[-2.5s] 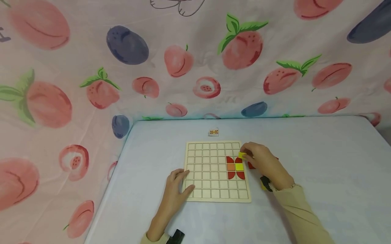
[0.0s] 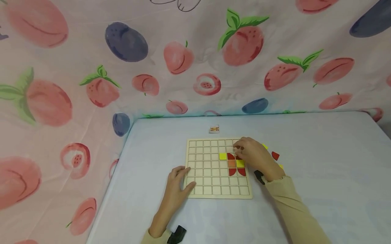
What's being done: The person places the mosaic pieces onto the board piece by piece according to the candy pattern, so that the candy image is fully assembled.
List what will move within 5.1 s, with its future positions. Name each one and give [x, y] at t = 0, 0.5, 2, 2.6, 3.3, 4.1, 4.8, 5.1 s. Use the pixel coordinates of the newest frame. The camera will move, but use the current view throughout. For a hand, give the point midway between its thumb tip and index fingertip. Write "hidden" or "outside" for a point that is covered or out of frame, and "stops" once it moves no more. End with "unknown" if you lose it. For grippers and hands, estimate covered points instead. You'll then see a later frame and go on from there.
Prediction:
orange square tile: hidden hidden hidden [267, 167] [245, 162] [226, 162] [224, 164] [223, 164]
right hand: [235, 151] [251, 152] [264, 169] [261, 167] [242, 161] [224, 162] stops

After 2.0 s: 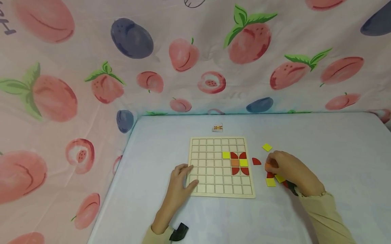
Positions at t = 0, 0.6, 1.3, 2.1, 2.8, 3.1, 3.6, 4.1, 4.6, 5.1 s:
orange square tile: hidden [271, 167] [249, 161] [230, 161] stops
right hand: [268, 169] [265, 167] [245, 160] [227, 161] [226, 161] [226, 162] [225, 164] [229, 163] [245, 161] [255, 164]

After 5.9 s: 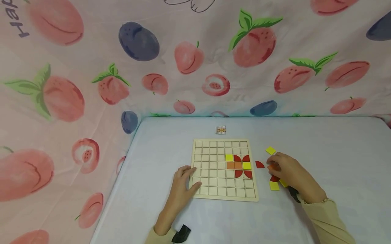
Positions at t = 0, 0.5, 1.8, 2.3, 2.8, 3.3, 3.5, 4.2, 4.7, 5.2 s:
orange square tile: [273, 167] [273, 166] [256, 163] [240, 162] [227, 163] [221, 165] stops
right hand: [268, 169] [268, 167] [252, 162] [237, 161] [224, 161] [219, 162] [219, 162] [219, 163] [230, 157] [247, 154]

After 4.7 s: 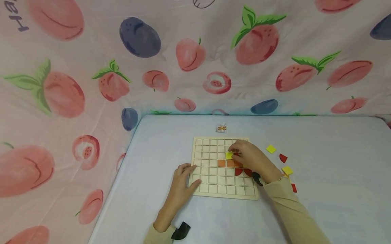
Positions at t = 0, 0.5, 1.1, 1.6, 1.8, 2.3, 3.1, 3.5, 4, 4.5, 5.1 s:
yellow square tile: [271, 149] [271, 149] [271, 149] [271, 149] [271, 149] [269, 149] [255, 154] [242, 160] [235, 164] [230, 171] [230, 172]
right hand: [231, 155] [248, 152] [266, 150] [270, 152] [269, 152] [268, 151] [255, 153] [242, 158] [235, 163] [230, 168] [229, 171]

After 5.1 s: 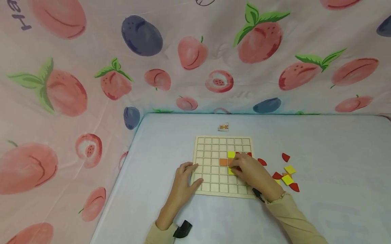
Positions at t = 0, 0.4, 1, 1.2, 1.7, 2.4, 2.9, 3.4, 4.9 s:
yellow square tile: [278, 182] [278, 182] hidden hidden hidden [276, 184] [275, 183] [270, 179] [226, 168]
right hand: [231, 170] [231, 170] [238, 169] [244, 170] [258, 177] [274, 188] [274, 185] [268, 179] [225, 167]

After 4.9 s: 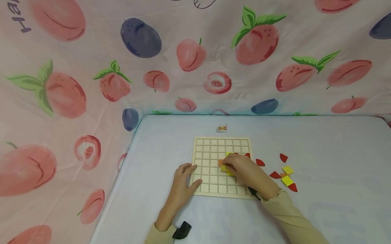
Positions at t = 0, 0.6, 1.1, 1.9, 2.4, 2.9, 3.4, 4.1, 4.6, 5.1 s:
yellow square tile: [287, 181] [287, 181] [287, 181] hidden hidden [287, 180] [287, 179] [274, 172] [256, 165] [239, 159]
right hand: [224, 168] [222, 168] [224, 169] [249, 171] [268, 176] [280, 181] [282, 180] [272, 172] [255, 164] [238, 158]

